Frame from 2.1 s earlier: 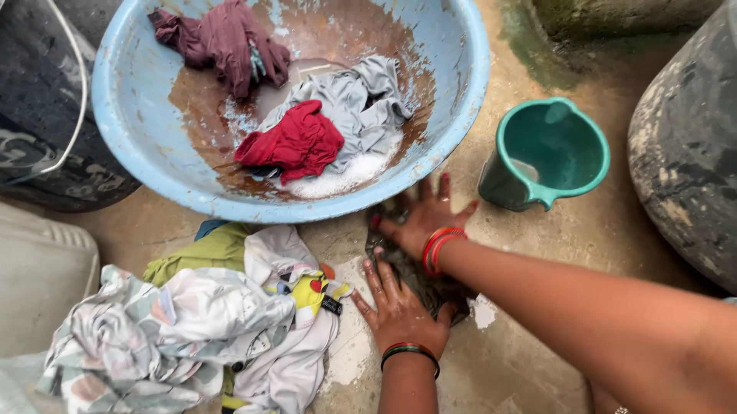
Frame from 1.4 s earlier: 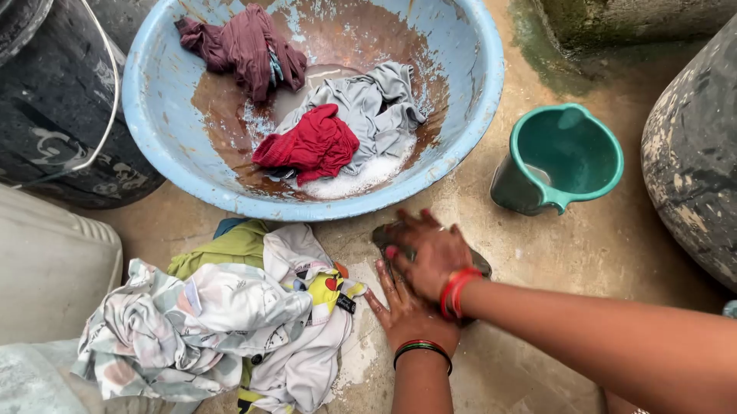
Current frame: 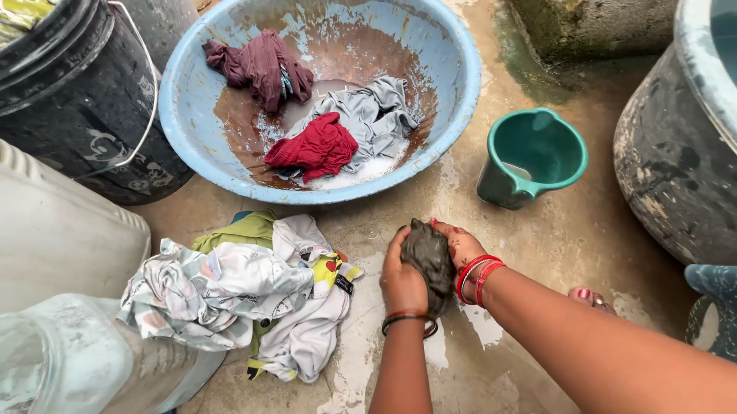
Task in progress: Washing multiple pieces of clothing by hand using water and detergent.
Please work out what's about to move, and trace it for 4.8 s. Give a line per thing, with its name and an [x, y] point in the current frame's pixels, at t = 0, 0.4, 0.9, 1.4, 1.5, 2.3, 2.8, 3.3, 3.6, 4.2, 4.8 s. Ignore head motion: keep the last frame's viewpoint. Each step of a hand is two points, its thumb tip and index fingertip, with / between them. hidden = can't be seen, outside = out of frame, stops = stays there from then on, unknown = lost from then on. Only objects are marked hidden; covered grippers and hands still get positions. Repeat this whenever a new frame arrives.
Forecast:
olive green garment: [428, 262] [438, 247] [487, 205] [431, 161] [428, 163] [494, 215] [507, 234] [484, 178] [476, 181] [485, 184] [466, 173]
left hand: [406, 265]/[405, 228] [462, 217]/[427, 206] [561, 242]/[534, 175] [414, 149]/[426, 155] [394, 153]/[417, 157] [538, 271]/[576, 192] [532, 298]/[578, 218] [529, 161]/[497, 158] [484, 148]/[477, 161] [599, 252]/[551, 120] [436, 116]/[459, 147]
right hand: [434, 219]/[425, 228] [463, 185]/[423, 219] [499, 144]/[447, 182] [446, 150]/[439, 167] [439, 154]/[444, 174] [500, 149]/[458, 166] [483, 150]/[454, 163] [468, 144]/[462, 155] [486, 144]/[458, 157] [489, 125]/[434, 140] [465, 136]/[454, 146]

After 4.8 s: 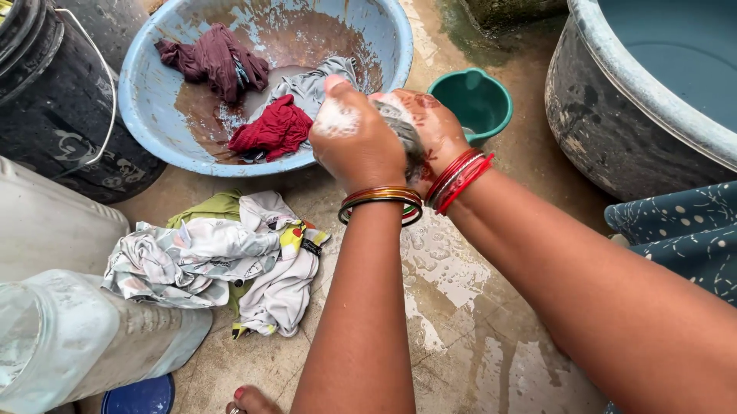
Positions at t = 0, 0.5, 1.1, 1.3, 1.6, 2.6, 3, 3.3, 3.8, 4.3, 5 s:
olive green garment: [397, 129] [376, 142] [382, 133] [385, 127] [374, 157] [236, 133] [233, 264] [261, 280] [204, 252] stops
red drawstring shorts: [273, 129] [273, 129] [273, 129] [273, 129] [273, 129] [273, 129] [273, 129] [273, 129] [264, 110] [271, 125] [292, 46]
left hand: [347, 74]/[377, 102] [314, 126]/[346, 119] [335, 105]/[349, 118] [373, 127]/[348, 108] [362, 169]/[338, 151] outside [148, 205]/[85, 209] [207, 227]/[188, 231] [289, 124]/[279, 109] [306, 152]/[279, 121] [295, 53]/[272, 23]
right hand: [386, 93]/[377, 102] [375, 106]/[376, 108] [380, 86]/[386, 100] [389, 46]/[383, 80] [385, 69]/[388, 107] [306, 238]/[281, 185] [232, 348]/[207, 270] [281, 257]/[258, 233] [312, 103]/[310, 78] [310, 154]/[308, 139] [303, 82]/[314, 13]

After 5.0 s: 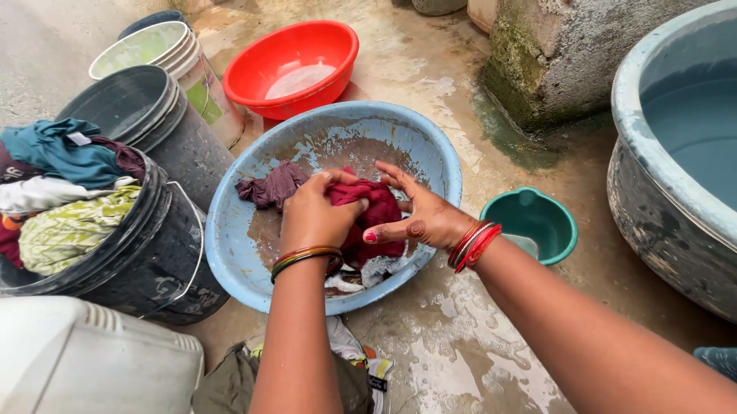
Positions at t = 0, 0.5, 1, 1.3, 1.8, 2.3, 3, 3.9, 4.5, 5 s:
red drawstring shorts: [366, 216] [536, 362] [493, 309] [457, 332] [441, 321] [469, 346] [469, 347] [483, 351] [476, 352] [475, 352]
left hand: [364, 208]/[342, 184] [450, 316]/[443, 283] [461, 342]/[444, 303] [468, 401]/[463, 377] [504, 400]/[481, 378] [496, 377]/[445, 344] [504, 366]/[459, 328] [502, 375]/[450, 335] [488, 374]/[450, 332] [509, 383]/[458, 340]
right hand: [374, 239]/[377, 167] [466, 280]/[432, 252] [503, 276]/[467, 265] [497, 314]/[484, 302] [439, 335]/[483, 285] [459, 379]/[446, 349] [463, 387]/[431, 369] [436, 353]/[418, 329] [433, 369]/[417, 331] [449, 308]/[426, 287]

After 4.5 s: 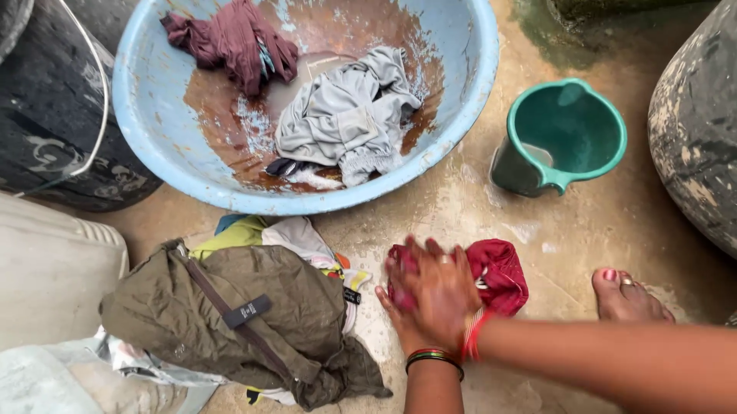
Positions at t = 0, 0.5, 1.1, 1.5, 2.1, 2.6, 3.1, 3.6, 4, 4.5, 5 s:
red drawstring shorts: [461, 276] [459, 273] [489, 166] [433, 234] [438, 235] [417, 248] [434, 267] [452, 295] [439, 258] [440, 243] [443, 240]
left hand: [459, 298]/[426, 251] [482, 309]/[434, 261] [467, 180]/[466, 149] [446, 333]/[409, 294] [472, 316]/[422, 273] [463, 306]/[423, 269] [459, 293]/[430, 257] [452, 295]/[424, 261] [466, 300]/[427, 258] [464, 300]/[425, 260] [462, 296]/[424, 250]
right hand: [402, 289]/[388, 247] [428, 225]/[406, 199] [502, 135]/[488, 138] [460, 208]/[465, 198] [427, 243]/[436, 198] [405, 259]/[407, 214] [414, 302]/[408, 268] [437, 344]/[417, 323] [419, 276]/[405, 254] [419, 245]/[409, 215] [418, 241]/[418, 209]

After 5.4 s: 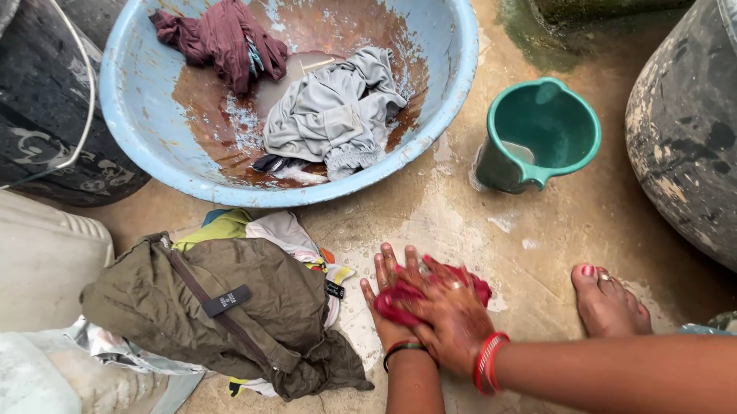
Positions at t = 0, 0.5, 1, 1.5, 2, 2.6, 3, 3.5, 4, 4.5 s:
red drawstring shorts: [428, 292] [429, 302] [427, 277] [432, 244] [432, 198] [425, 256] [404, 265] [427, 282] [421, 280] [420, 267]
left hand: [432, 283]/[405, 244] [429, 282]/[407, 247] [444, 292]/[410, 249] [441, 298]/[411, 245] [420, 216]/[426, 195] [468, 325]/[409, 274] [469, 307]/[413, 274] [484, 319]/[419, 264] [480, 316]/[423, 267] [479, 308]/[418, 257]
right hand: [408, 323]/[384, 293] [403, 326]/[386, 305] [397, 293]/[378, 272] [411, 219]/[407, 204] [447, 177]/[443, 171] [386, 232]/[414, 181] [403, 272]/[402, 235] [378, 243]/[372, 227] [369, 247]/[365, 219] [367, 256]/[355, 220]

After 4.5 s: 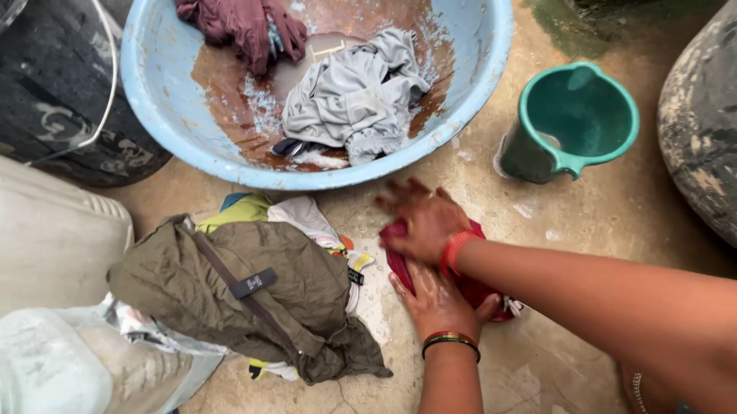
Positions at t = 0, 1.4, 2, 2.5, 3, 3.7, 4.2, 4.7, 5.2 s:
left hand: [495, 305]/[434, 252] [486, 306]/[439, 250] [480, 296]/[436, 246] [495, 315]/[429, 256] [492, 310]/[425, 253] [493, 316]/[433, 259] [495, 305]/[431, 244] [485, 296]/[449, 246] [459, 282]/[434, 244]
right hand: [385, 250]/[372, 213] [438, 283]/[412, 256] [435, 291]/[417, 268] [405, 239]/[397, 215] [394, 242]/[403, 182] [408, 261]/[404, 213] [395, 216]/[407, 175] [406, 275]/[398, 224] [423, 317]/[401, 277]

